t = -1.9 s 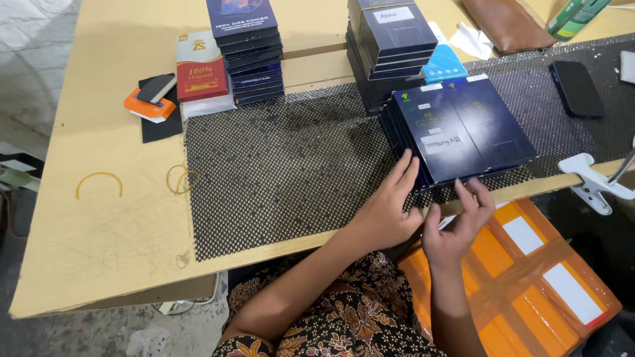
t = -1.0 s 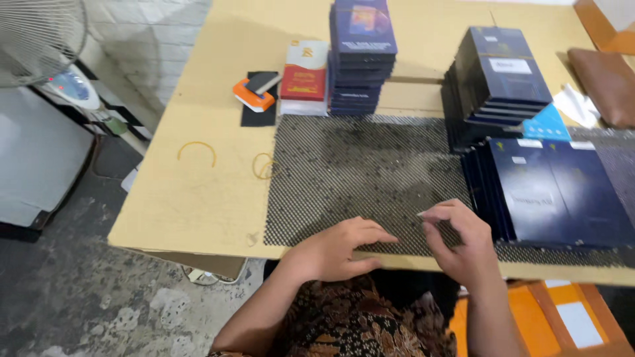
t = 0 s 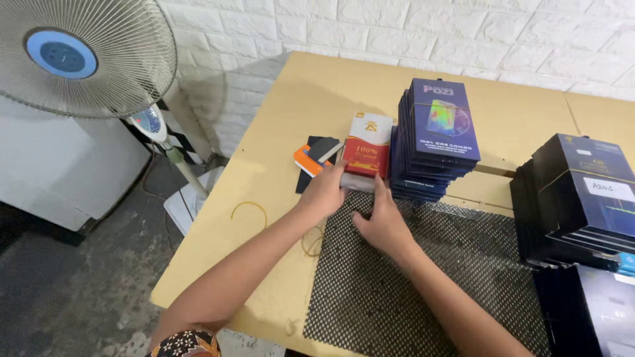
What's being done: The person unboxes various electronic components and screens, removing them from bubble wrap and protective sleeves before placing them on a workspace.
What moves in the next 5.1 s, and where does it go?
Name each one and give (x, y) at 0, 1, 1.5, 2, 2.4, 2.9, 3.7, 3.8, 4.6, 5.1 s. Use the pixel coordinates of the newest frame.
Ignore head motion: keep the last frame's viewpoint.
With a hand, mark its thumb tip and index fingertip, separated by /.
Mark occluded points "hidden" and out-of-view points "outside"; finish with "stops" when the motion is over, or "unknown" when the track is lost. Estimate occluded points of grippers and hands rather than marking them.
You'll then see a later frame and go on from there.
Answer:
stack of blue Pozi boxes: (435, 134) (435, 134) (435, 134) (435, 134) (437, 134) (439, 132) (315, 181) (292, 194) (266, 212) (252, 211)
red and silver box sleeve: (367, 145) (349, 221) (383, 262) (449, 264) stops
white wrapped packet: (358, 181) (350, 275) (381, 332) (441, 326) (433, 321) stops
left hand: (346, 186)/(347, 160) (334, 273)/(318, 235) (362, 287)/(361, 283) (423, 270)/(415, 278) (407, 140)/(392, 142) (432, 99)/(412, 114) (274, 179)/(293, 166) (248, 199)/(268, 185) (221, 215)/(257, 222) (170, 231)/(212, 204)
right hand: (355, 216)/(377, 177) (359, 232)/(379, 206) (392, 295)/(410, 252) (464, 275)/(478, 249) (501, 140)/(461, 147) (482, 130)/(441, 134) (357, 188)/(311, 193) (331, 206)/(289, 206) (307, 230)/(277, 211) (304, 238)/(302, 211)

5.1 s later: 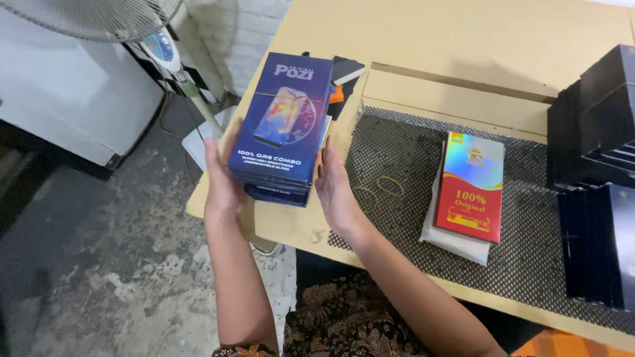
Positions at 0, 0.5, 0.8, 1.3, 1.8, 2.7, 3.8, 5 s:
red and silver box sleeve: (471, 186) (471, 186) (476, 189) (408, 175) (355, 169) (471, 201) (468, 206) (467, 239)
white wrapped packet: (454, 241) (454, 241) (459, 245) (405, 237) (358, 229) (391, 204) stops
left hand: (205, 139)/(241, 120) (413, 242)/(411, 221) (450, 252)/(442, 209) (387, 228)/(378, 189) (355, 231)/(343, 194) (436, 233)/(443, 213) (441, 245)/(440, 217) (419, 269)/(430, 214)
right hand: (337, 147)/(332, 127) (505, 226)/(530, 210) (478, 225)/(509, 207) (411, 218)/(433, 189) (362, 220)/(367, 189) (465, 263)/(503, 225) (470, 263)/(498, 223) (548, 277)/(561, 224)

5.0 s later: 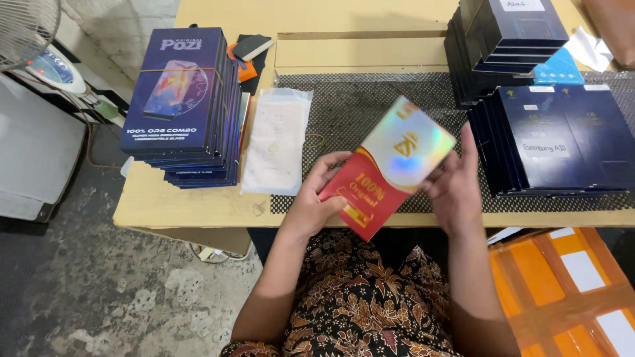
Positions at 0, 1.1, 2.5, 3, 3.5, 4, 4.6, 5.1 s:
red and silver box sleeve: (387, 169) (385, 183) (321, 193) (288, 202) (256, 196) (294, 189) (288, 142) (286, 141)
red flap box with QR code: hidden hidden (405, 164) (391, 167) (410, 150) (413, 143) stops
left hand: (347, 205)/(346, 153) (334, 209)/(338, 169) (283, 212)/(263, 169) (247, 226)/(227, 186) (220, 226)/(195, 188) (246, 215)/(230, 186) (285, 199)/(252, 164) (326, 196)/(356, 165)
right hand: (454, 177)/(462, 133) (437, 166)/(425, 156) (435, 171)/(423, 169) (442, 165)/(429, 165) (464, 155)/(451, 154) (462, 157)/(451, 150) (454, 160)/(448, 153) (459, 161)/(453, 150)

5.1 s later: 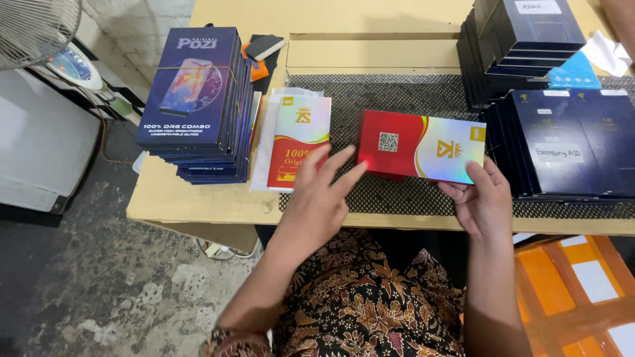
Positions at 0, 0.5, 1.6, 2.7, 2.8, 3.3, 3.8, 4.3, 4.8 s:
red flap box with QR code: (422, 147) (422, 147) (399, 155) (383, 159) stops
left hand: (336, 195)/(368, 166) (372, 162)/(394, 148) (388, 193)/(371, 160) (365, 193)/(370, 166) (364, 194)/(371, 167) (372, 197)/(373, 171) (373, 197)/(374, 171) (373, 192)/(373, 169) (373, 190)/(374, 170)
right hand: (471, 164)/(466, 154) (479, 163)/(481, 138) (414, 164)/(431, 137) (407, 166)/(408, 157) (410, 167)/(410, 155) (409, 169)/(408, 157) (407, 168)/(404, 159) stops

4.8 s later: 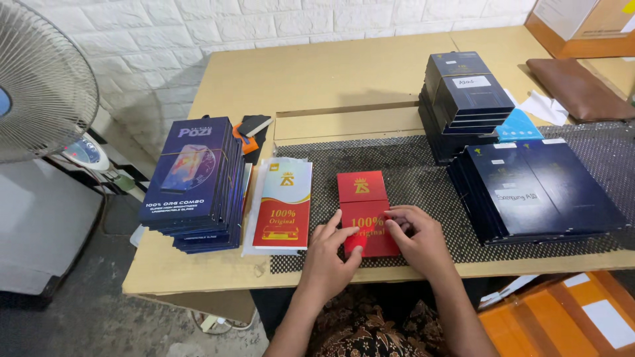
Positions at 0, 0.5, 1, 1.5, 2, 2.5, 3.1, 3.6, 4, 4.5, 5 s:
left hand: (358, 246)/(358, 227) (358, 247)/(358, 229) (353, 243)/(349, 216) (341, 299)/(374, 272) (376, 284)/(372, 249) (374, 284)/(370, 249) (378, 287)/(375, 249) (380, 283)/(376, 242) (379, 280)/(375, 238) (378, 277)/(373, 232) (373, 272)/(369, 228)
right hand: (388, 222)/(382, 216) (388, 222)/(383, 218) (397, 220)/(396, 203) (408, 222)/(396, 223) (381, 230)/(382, 211) (376, 215)/(382, 193) (366, 171)/(366, 164) (362, 186)/(360, 176) (367, 180)/(367, 175) (369, 169)/(367, 172) (370, 158)/(371, 164)

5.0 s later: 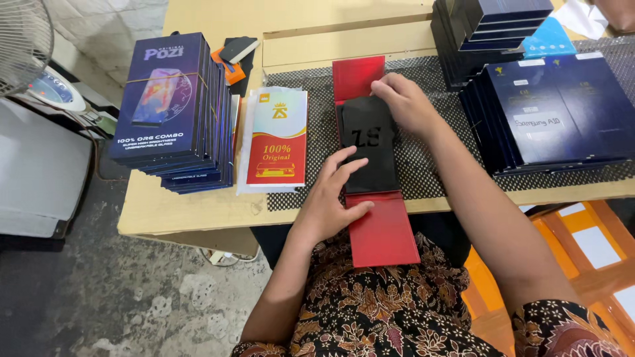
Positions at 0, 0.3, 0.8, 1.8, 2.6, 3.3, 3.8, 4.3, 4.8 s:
black foam cover with ZS logo: (369, 144) (410, 108) (429, 144) stops
black phone screen: hidden (367, 145) (367, 145) (369, 145) (384, 111) (370, 125) (369, 129) (377, 131) (381, 133)
clear protective film with gold print: hidden (367, 145) (367, 145) (369, 145) (384, 111) (370, 125) (369, 129) (375, 128) (389, 152)
left hand: (371, 206)/(367, 161) (357, 187)/(355, 156) (358, 178)/(330, 198) (365, 194)/(363, 164) (362, 178)/(343, 146) (365, 180)/(366, 174) (364, 183)/(367, 176) (368, 190)/(371, 176) (366, 189)/(367, 179)
right hand: (370, 82)/(371, 90) (418, 66)/(414, 54) (416, 82)/(414, 81) (379, 88)/(383, 97) (416, 64)/(411, 62) (399, 69)/(397, 68) (402, 76)/(398, 74) (391, 125)/(390, 126) (432, 147)/(433, 151)

